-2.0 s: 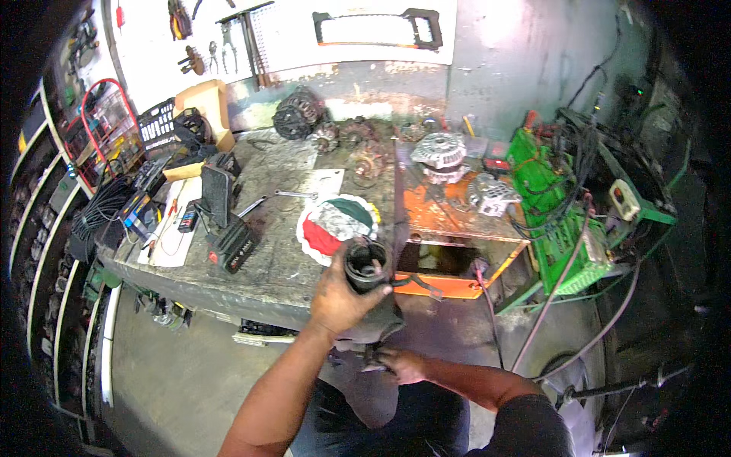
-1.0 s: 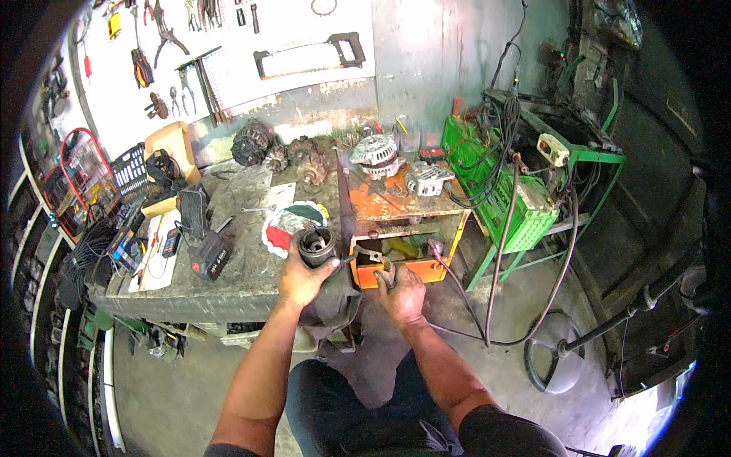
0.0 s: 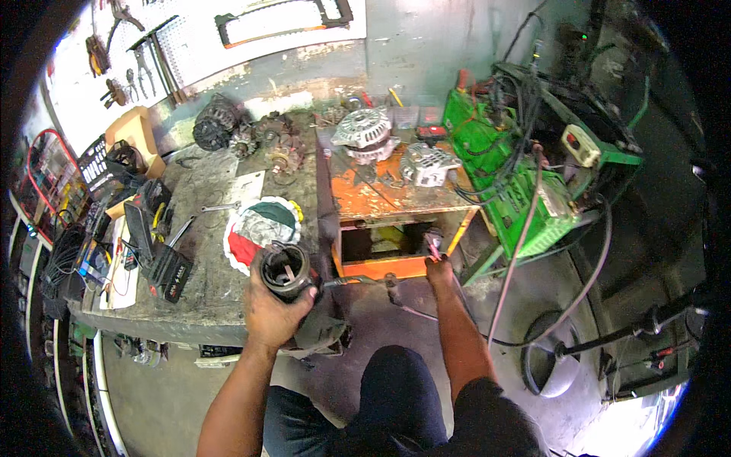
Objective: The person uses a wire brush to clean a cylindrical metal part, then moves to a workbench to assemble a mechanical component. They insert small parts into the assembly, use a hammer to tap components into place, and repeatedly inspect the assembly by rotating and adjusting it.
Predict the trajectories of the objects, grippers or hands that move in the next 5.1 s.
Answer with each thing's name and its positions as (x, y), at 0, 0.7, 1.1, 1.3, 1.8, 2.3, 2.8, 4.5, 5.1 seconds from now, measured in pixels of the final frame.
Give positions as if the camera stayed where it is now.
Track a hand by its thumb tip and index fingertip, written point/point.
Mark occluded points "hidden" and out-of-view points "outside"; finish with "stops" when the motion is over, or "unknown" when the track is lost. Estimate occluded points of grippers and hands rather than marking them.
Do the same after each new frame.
red jumper cable clamp: (434, 246) (388, 220) (344, 238) (340, 238) (337, 236) (336, 224) (330, 237) (337, 244) (330, 237)
right hand: (429, 254)/(433, 249) (386, 240)/(388, 225) (351, 255)/(352, 239) (343, 255)/(346, 238) (344, 255)/(348, 239) (340, 242)/(344, 228) (335, 248)/(339, 235) (346, 256)/(346, 241) (339, 252)/(340, 235)

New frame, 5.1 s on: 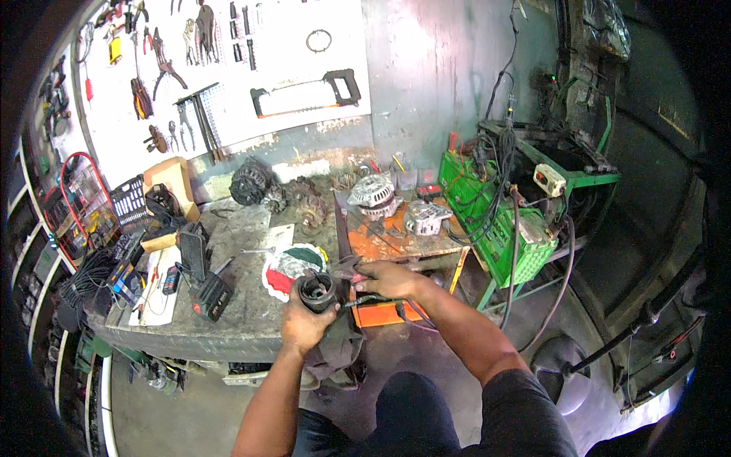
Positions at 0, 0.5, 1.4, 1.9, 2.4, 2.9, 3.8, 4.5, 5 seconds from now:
dark cylindrical metal housing with lead: (318, 292) (320, 292) (317, 291) (321, 290) (295, 302) (114, 395) hidden hidden hidden
black jumper cable clamp: (400, 308) (400, 308) (403, 304) (358, 377) (388, 392) hidden hidden hidden hidden
red jumper cable clamp: (349, 274) (451, 348) (439, 326) (439, 326) (439, 326) hidden hidden hidden hidden
left hand: (336, 306)/(306, 279) (336, 307)/(305, 279) (337, 306)/(307, 279) (339, 305)/(306, 276) (277, 295)/(294, 293) (94, 387)/(116, 357) unknown
right hand: (357, 284)/(357, 274) (455, 357)/(455, 346) (404, 303)/(412, 301) (373, 390)/(367, 364) (394, 411)/(388, 384) outside/(416, 421) (160, 418)/(164, 412) unknown

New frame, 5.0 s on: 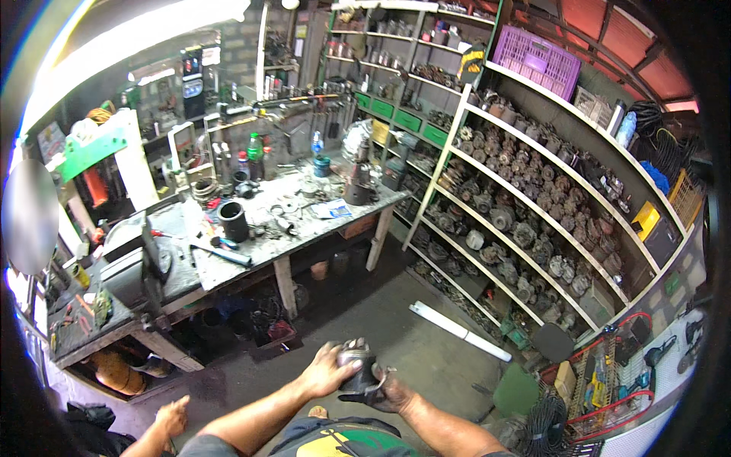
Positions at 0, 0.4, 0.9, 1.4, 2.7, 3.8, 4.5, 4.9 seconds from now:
dark cylindrical metal housing with lead: (358, 372) (421, 286) (405, 175) (377, 134) (362, 168) (360, 163) (362, 179) (355, 181)
left hand: (358, 365)/(343, 348) (371, 286)/(357, 279) (335, 239)/(325, 239) (352, 179)/(340, 170) (352, 190)/(343, 179) (343, 168)/(337, 164) (337, 192)/(328, 190) (341, 213)/(324, 209)
right hand: (376, 363)/(345, 364) (439, 276)/(413, 274) (419, 166)/(399, 169) (380, 131)/(374, 128) (367, 175)/(356, 159) (374, 161)/(367, 146) (358, 186)/(366, 167) (374, 192)/(370, 175)

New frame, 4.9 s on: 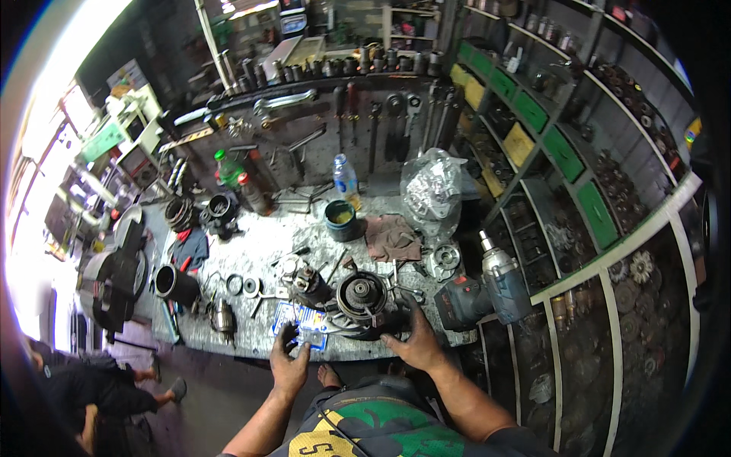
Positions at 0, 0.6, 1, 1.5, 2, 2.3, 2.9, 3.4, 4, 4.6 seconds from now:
starter motor assembly: (343, 308) (348, 304) (353, 319) stops
round metal brush holder: hidden hidden (304, 294) (303, 292) (278, 307) (350, 377) (387, 292) (377, 276) (371, 293) (376, 297)
left hand: (306, 341)/(287, 321) (337, 309)/(290, 286) (282, 336)/(272, 320) (298, 306)/(307, 290) (291, 325)/(285, 294) (344, 397)/(359, 363) (359, 339)/(382, 294) (343, 307)/(364, 282) (349, 317)/(374, 289) (352, 307)/(377, 285)
right hand: (381, 338)/(404, 290) (355, 327)/(369, 290) (393, 347)/(419, 317) (380, 378)/(383, 361) (393, 381)/(397, 363) (361, 383)/(367, 350) (401, 309)/(419, 282) (376, 290)/(398, 283) (381, 296)/(396, 280) (387, 292)/(395, 285)

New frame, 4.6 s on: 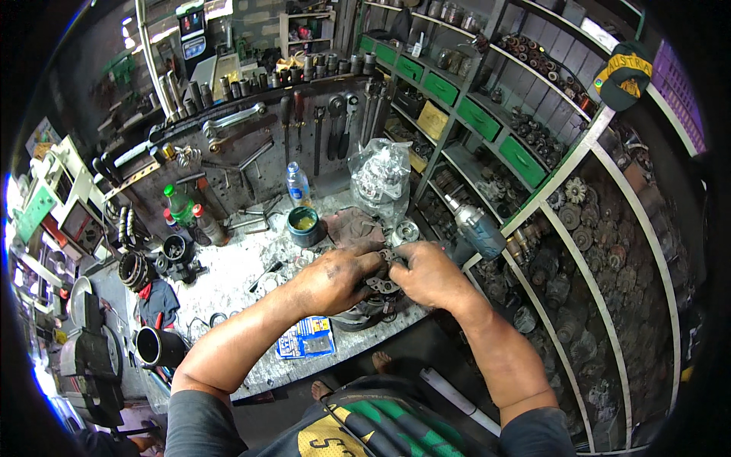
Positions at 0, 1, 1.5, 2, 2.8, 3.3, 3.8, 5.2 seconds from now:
left hand: (364, 292)/(381, 264) (369, 287)/(384, 260) (376, 277)/(386, 256) (377, 279)/(386, 257) (369, 303)/(375, 266) outside/(360, 386) outside/(279, 378) (376, 314)/(366, 316)
right hand: (392, 266)/(392, 260) (393, 265)/(399, 263) (395, 252)/(400, 255) (395, 251)/(399, 258) (388, 255)/(391, 246) (479, 325)/(418, 311) (491, 341)/(416, 299) (431, 336)/(407, 317)

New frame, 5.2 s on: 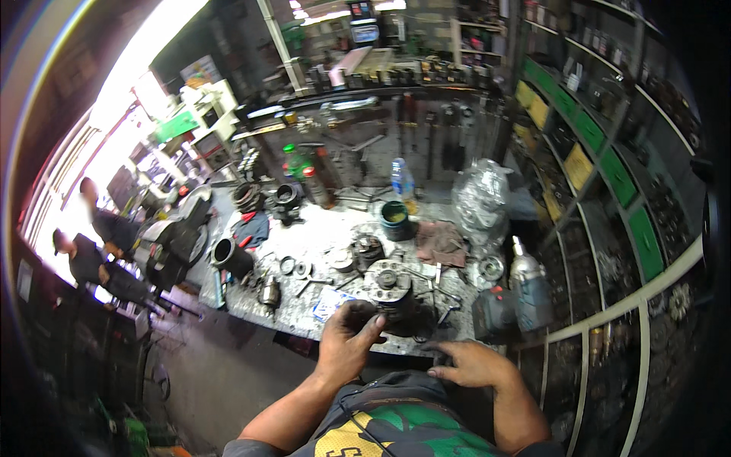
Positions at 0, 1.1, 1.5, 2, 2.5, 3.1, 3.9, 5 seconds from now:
red-handled screwdriver: hidden (240, 282) (240, 282) (240, 281) (246, 312) (409, 342) (403, 315) (400, 312)
left hand: (381, 316)/(376, 313) (245, 305)/(229, 296) (227, 305)/(216, 291) (231, 298)/(232, 297) (223, 313)/(226, 313) (347, 311)/(363, 287) (371, 287)/(417, 279) (372, 293)/(415, 281)
right hand: (429, 375)/(427, 345) (392, 375)/(404, 363) (345, 369)/(360, 359) (315, 360)/(336, 348) (259, 344)/(261, 313) (403, 356)/(413, 341) (389, 327)/(402, 315) (388, 313)/(404, 309)

